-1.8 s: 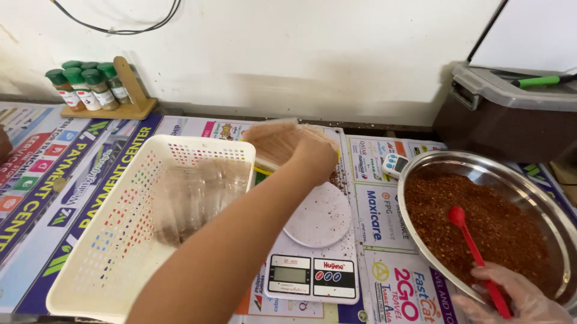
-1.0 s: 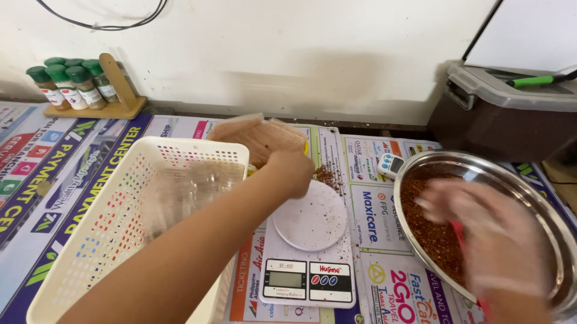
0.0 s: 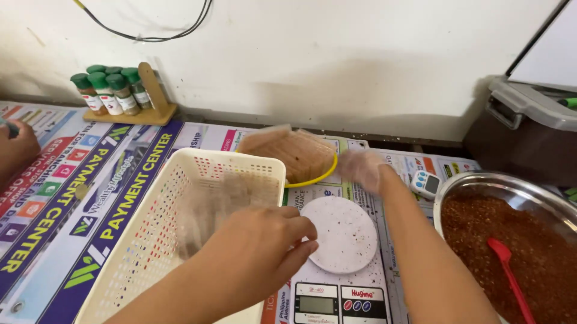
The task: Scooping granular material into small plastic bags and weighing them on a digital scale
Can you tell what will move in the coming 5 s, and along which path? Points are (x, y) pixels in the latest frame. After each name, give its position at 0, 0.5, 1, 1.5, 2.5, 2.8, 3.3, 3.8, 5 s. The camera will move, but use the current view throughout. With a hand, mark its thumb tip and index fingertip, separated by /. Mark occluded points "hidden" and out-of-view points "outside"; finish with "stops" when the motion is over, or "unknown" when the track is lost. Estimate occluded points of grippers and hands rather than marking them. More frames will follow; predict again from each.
red long-handled plastic spoon: (515, 285) (515, 285) (518, 297) (530, 289) (491, 297) (508, 302) (481, 296) (493, 309) (533, 282)
yellow basket of empty plastic bags: (288, 157) (290, 153) (301, 159) (341, 165) (344, 170) stops
left hand: (315, 244)/(308, 247) (328, 197)/(332, 198) (348, 192)/(346, 188) (398, 213)/(388, 195) (332, 167)/(334, 172) (327, 161)/(334, 167) (331, 166)/(334, 165) (333, 162)/(339, 158) (363, 224)/(362, 226)
right hand: (356, 156)/(349, 160) (500, 199)/(492, 178) (522, 314)/(514, 301) (498, 302)/(490, 301) outside/(455, 323) outside/(475, 323) outside/(463, 305) outside/(468, 307) outside

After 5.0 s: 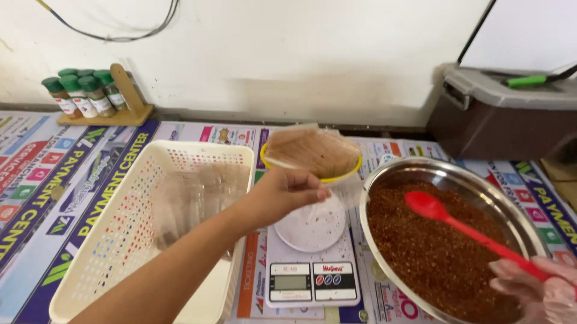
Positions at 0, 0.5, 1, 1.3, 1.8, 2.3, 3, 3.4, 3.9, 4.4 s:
red long-handled plastic spoon: (482, 239) (462, 237) (453, 251) (458, 249) (390, 232) (401, 245) (404, 242) (390, 249) (469, 247) (478, 269)
small clear plastic bag: (338, 192) (346, 209) (345, 217) (345, 219) (347, 217) (348, 223) (349, 224) (342, 231) (336, 225) (335, 220)
left hand: (326, 194)/(326, 197) (328, 209)/(331, 210) (329, 213)/(332, 214) (329, 216)/(332, 217) (336, 243)/(347, 192) (330, 242)/(340, 208) (338, 242)/(340, 213) (340, 253)/(339, 221) (334, 248)/(331, 223) (327, 239)/(333, 208)
right hand: (558, 280)/(538, 257) (527, 279)/(499, 249) (521, 252)/(494, 252) (506, 255)/(497, 249) (424, 245)/(414, 234) (442, 251)/(412, 253) (452, 262)/(435, 240) (430, 272)/(413, 247) (523, 269)/(496, 255) (494, 283)/(481, 274)

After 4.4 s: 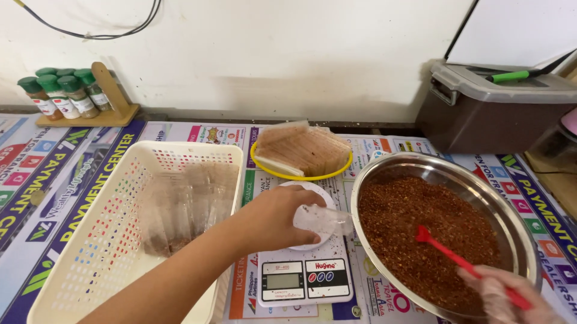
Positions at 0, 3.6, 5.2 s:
red long-handled plastic spoon: (467, 265) (483, 243) (472, 247)
small clear plastic bag: (325, 221) (322, 210) (318, 211)
left hand: (317, 241)/(323, 209) (319, 231)/(313, 201) (315, 234)/(309, 203)
right hand: (482, 279)/(470, 271) (430, 263)/(412, 272) (460, 232)/(438, 207)

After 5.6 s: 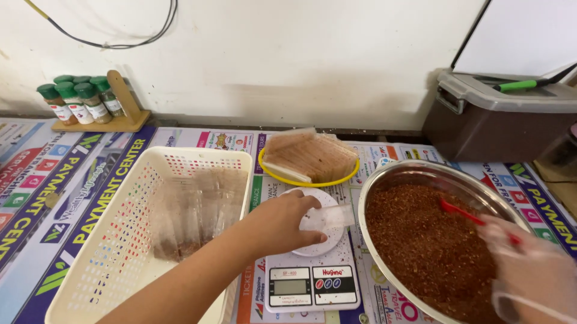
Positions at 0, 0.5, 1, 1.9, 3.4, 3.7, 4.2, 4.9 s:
red long-handled plastic spoon: (478, 221) (488, 265) (523, 264) (482, 247) (478, 239) (495, 262) (461, 250) (488, 245)
left hand: (324, 239)/(318, 209) (320, 240)/(318, 209) (322, 239)/(320, 207) (312, 239)/(320, 207) (317, 242)/(319, 209) stops
right hand: (485, 226)/(475, 221) (508, 280)/(496, 266) (554, 274)/(534, 276) (551, 272)/(527, 263) (526, 242)/(499, 242) (540, 262)/(533, 264) (496, 245)/(475, 243) (536, 248)/(510, 245)

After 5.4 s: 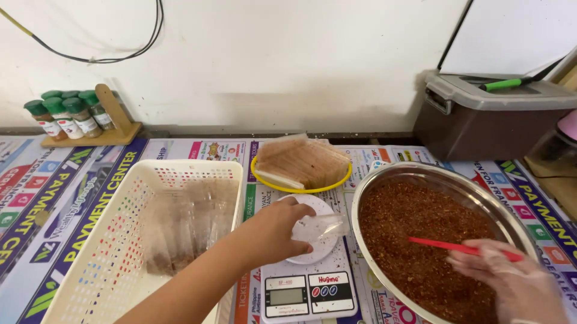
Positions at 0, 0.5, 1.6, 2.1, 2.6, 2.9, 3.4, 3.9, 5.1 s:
red long-handled plastic spoon: (453, 247) (475, 238) (358, 221) (451, 224) (455, 239) (424, 263) (420, 254) (445, 246) (452, 237)
small clear plastic bag: (321, 227) (322, 224) (322, 224) (304, 217) (307, 210) (316, 220) (311, 223) (302, 226) (319, 203)
left hand: (311, 251)/(314, 215) (311, 250)/(315, 215) (318, 240)/(310, 232) (307, 215)/(306, 226) (308, 210)/(303, 212) (317, 203)/(310, 205) (318, 205)/(322, 219) (309, 218)/(309, 221) (314, 233)/(314, 211)
right hand: (490, 247)/(468, 245) (521, 236)/(494, 239) (377, 227)/(361, 225) (505, 248)/(471, 228) (499, 256)/(474, 243) (487, 287)/(456, 265) (457, 278)/(427, 275) (491, 269)/(467, 249) (504, 256)/(481, 240)

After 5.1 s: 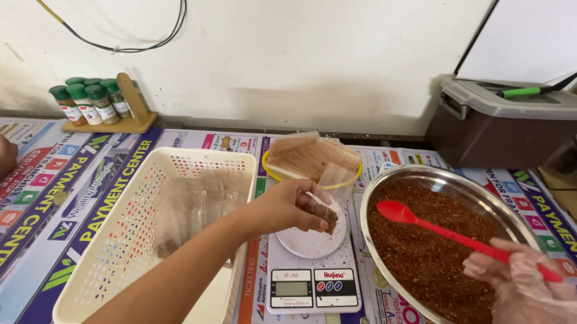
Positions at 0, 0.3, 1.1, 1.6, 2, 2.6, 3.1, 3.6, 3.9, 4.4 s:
red long-handled plastic spoon: (463, 239) (460, 221) (414, 217) (425, 219) (499, 216) (487, 230) (490, 232) (488, 235) stops
small clear plastic bag: (331, 198) (335, 210) (336, 228) (337, 228) (325, 209) (310, 202) (313, 211) (311, 219) stops
left hand: (325, 228)/(326, 206) (319, 239)/(327, 221) (325, 245)/(334, 234) (325, 245)/(335, 233) (324, 229)/(334, 210) (316, 205)/(302, 203) (309, 209)/(316, 204) (306, 214)/(303, 215) (308, 212)/(309, 215) (299, 224)/(303, 226)
right hand: (515, 261)/(492, 244) (523, 238)/(491, 218) (458, 204)/(441, 206) (472, 208)/(452, 214) (560, 259)/(549, 238) (541, 254)/(522, 249) (544, 251)/(520, 247) (540, 258)/(519, 247) (536, 260)/(519, 250) (540, 254)/(516, 248)

